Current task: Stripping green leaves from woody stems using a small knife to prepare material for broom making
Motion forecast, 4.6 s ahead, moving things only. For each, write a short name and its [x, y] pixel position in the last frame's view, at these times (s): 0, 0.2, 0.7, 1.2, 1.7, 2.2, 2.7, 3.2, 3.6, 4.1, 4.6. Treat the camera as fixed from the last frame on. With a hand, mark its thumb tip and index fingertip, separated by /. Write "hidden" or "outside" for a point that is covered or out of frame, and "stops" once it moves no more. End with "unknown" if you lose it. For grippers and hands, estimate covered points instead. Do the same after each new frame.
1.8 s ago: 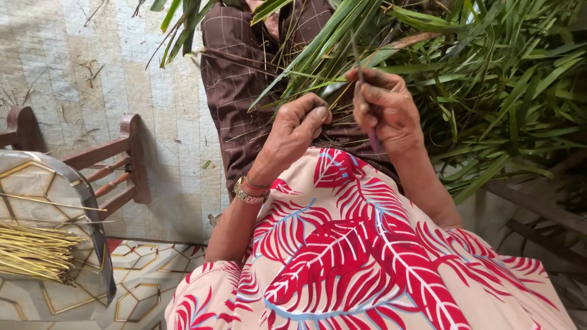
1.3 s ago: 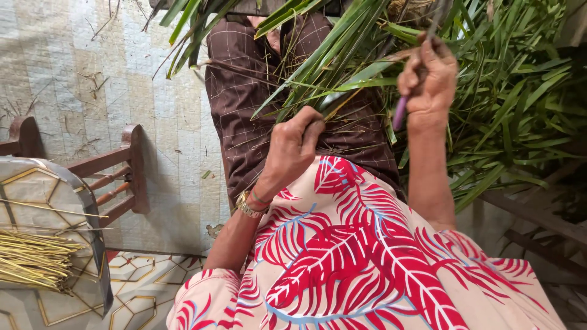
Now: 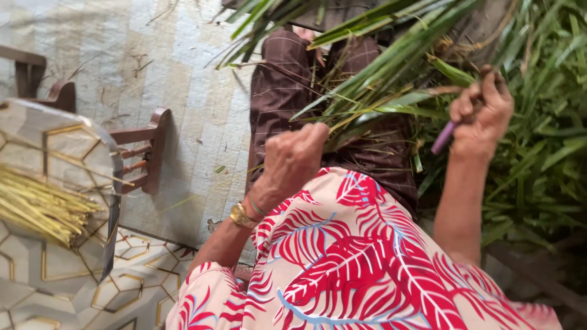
small knife with purple handle: [466, 105] [439, 115] [421, 108] [408, 116] [401, 145] [389, 124] [385, 114] stops
thin yellow leaf midrib: [353, 117] [336, 80] [44, 179] [44, 179] hidden hidden hidden hidden hidden hidden hidden
narrow bunch of green palm leaves: [367, 22] [367, 22] [367, 22] [367, 22] [367, 22] [367, 22] [367, 22] outside [371, 4] [406, 0] [406, 0]
left hand: [314, 135]/[320, 141] [274, 95]/[276, 94] [63, 116]/[72, 109] [41, 164]/[32, 168] [76, 165]/[66, 165] [165, 84]/[156, 78] [325, 39]/[336, 28] [317, 31]/[321, 25] [303, 37]/[306, 34] [374, 41]/[374, 7] [416, 52]/[418, 22]
right hand: [482, 74]/[477, 70] [454, 76]/[449, 74] [423, 91]/[416, 88] [407, 100]/[402, 98] [399, 107]/[397, 104] [384, 112]/[385, 108] [380, 110]/[380, 111] [380, 108]/[379, 111] [381, 109]/[382, 108] stops

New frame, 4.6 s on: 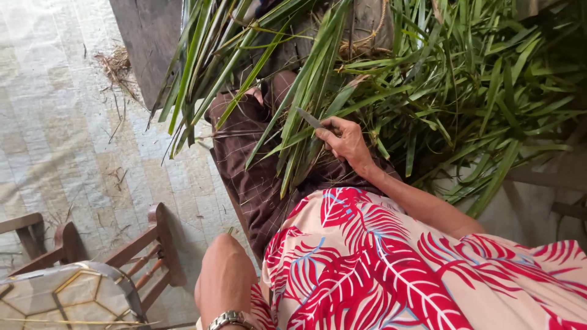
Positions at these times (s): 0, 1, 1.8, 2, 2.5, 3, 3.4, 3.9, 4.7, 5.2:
small knife with purple handle: [323, 129] [329, 124] [329, 125] [327, 124] [327, 126] [327, 126] [326, 127] [327, 128] [333, 127] [325, 147]
bunch of long green palm leaves: [316, 69] [297, 60] [268, 57] [258, 63] [233, 59] [271, 79] [269, 85] [246, 84] [235, 146] [235, 146]
left hand: [282, 104]/[268, 84] [281, 113]/[275, 100] [248, 91]/[242, 85] [227, 94]/[225, 89] [213, 85]/[220, 93] [246, 102]/[240, 108] [250, 107]/[245, 108] [237, 97]/[234, 98] [305, 149]/[296, 148] [264, 147]/[262, 143]
right hand: [317, 132]/[319, 128] [326, 127]/[329, 126] [325, 127]/[329, 128] [324, 126]/[328, 128] [323, 126]/[326, 128] [322, 127]/[325, 128] [321, 127]/[325, 129] [322, 127]/[326, 128] [329, 124]/[330, 126] [324, 152]/[324, 144]

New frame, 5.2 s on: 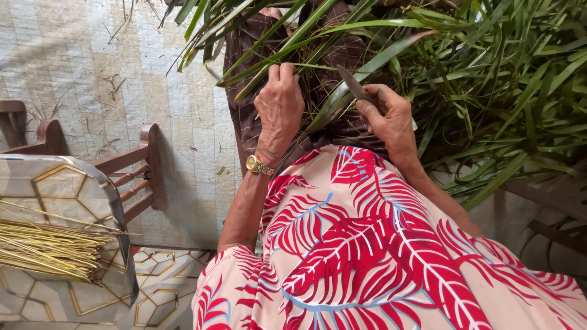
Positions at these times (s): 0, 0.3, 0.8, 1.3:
small knife with purple handle: [361, 95] [348, 108] [341, 113] [340, 113]
left hand: [294, 79]/[294, 73] [301, 91]/[295, 88] [307, 96]/[305, 99] [310, 97]/[309, 99]
right hand: [359, 101]/[360, 93] [345, 115]/[346, 104] [342, 120]/[340, 110] [343, 122]/[342, 113]

